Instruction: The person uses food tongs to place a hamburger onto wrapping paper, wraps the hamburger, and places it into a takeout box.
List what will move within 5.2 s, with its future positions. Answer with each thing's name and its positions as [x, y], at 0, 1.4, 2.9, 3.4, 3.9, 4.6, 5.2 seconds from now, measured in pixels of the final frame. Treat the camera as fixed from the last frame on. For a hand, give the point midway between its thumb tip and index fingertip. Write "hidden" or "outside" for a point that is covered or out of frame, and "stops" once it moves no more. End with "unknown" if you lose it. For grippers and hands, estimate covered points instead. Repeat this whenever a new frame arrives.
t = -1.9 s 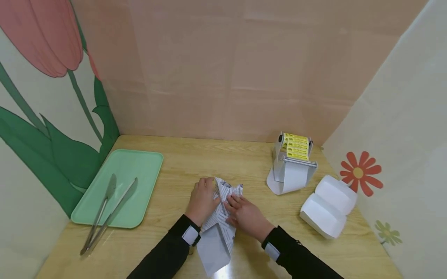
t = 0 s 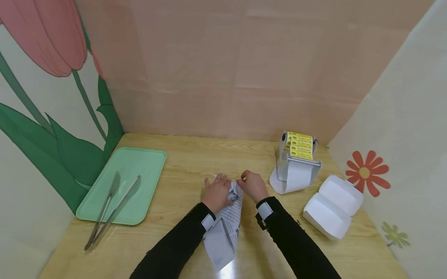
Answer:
hamburger in newsprint wrapping paper: [227, 213] [228, 214] [230, 208] [228, 207] [229, 207] stops
right hand: [252, 179] [261, 184] [245, 192] [244, 215] [244, 254] [239, 248] [249, 236]

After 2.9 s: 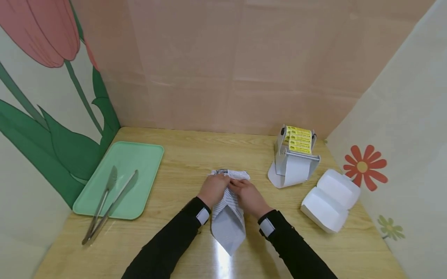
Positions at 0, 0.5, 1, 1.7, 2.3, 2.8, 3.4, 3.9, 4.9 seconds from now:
hamburger in newsprint wrapping paper: [228, 203] [226, 202] [228, 202] [228, 200] [228, 199] [229, 191] [230, 187] [229, 184] [225, 186]
left hand: [239, 182] [239, 187] [240, 187] [241, 187] [240, 187] [241, 188] [236, 180] [236, 177] [235, 170]
right hand: [244, 187] [243, 209] [242, 248] [238, 242] [247, 231] [250, 210] [244, 175] [243, 165] [241, 165]

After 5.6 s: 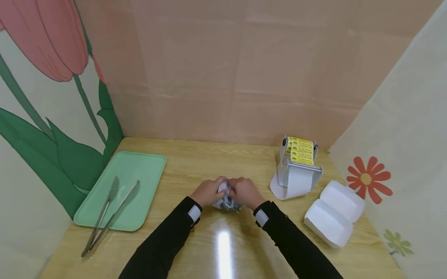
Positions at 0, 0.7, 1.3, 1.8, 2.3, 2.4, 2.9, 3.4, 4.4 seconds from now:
hamburger in newsprint wrapping paper: [226, 198] [225, 197] [224, 196] [222, 198] [222, 198] [225, 200] [231, 200] [236, 197] [236, 198]
left hand: [239, 185] [237, 184] [231, 200] [224, 200] unknown
right hand: [240, 185] [239, 198] [239, 197] [239, 197] [239, 197] [238, 197] [242, 192] [254, 211] [259, 210]

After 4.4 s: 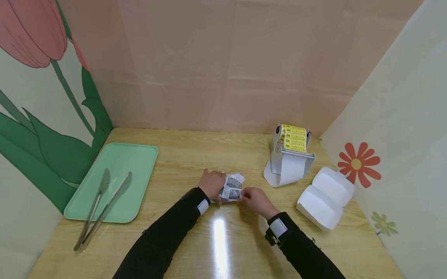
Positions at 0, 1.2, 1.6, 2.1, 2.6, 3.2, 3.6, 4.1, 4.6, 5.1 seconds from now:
hamburger in newsprint wrapping paper: [230, 188] [221, 194] [218, 191] [214, 188] stops
right hand: [253, 199] [240, 194] [233, 194] [234, 195] [232, 195] [266, 178] [311, 170] [312, 167] stops

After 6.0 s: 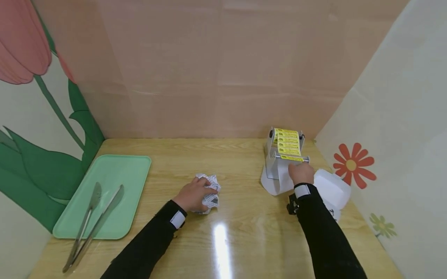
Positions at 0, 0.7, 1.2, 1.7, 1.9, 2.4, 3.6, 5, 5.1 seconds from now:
yellow sticker label: [292, 158] [292, 158] [251, 162] [216, 199] [214, 200] stops
right hand: [307, 165] [307, 159] [266, 165] [231, 198] stops

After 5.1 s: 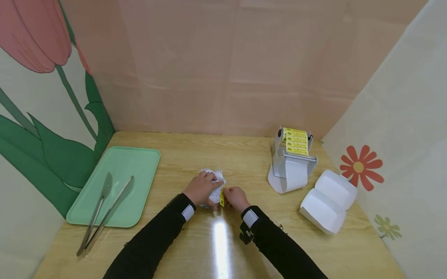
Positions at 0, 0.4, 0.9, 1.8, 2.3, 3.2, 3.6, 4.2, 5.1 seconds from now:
right hand: [236, 195] [238, 197] [234, 198] [229, 205] unknown

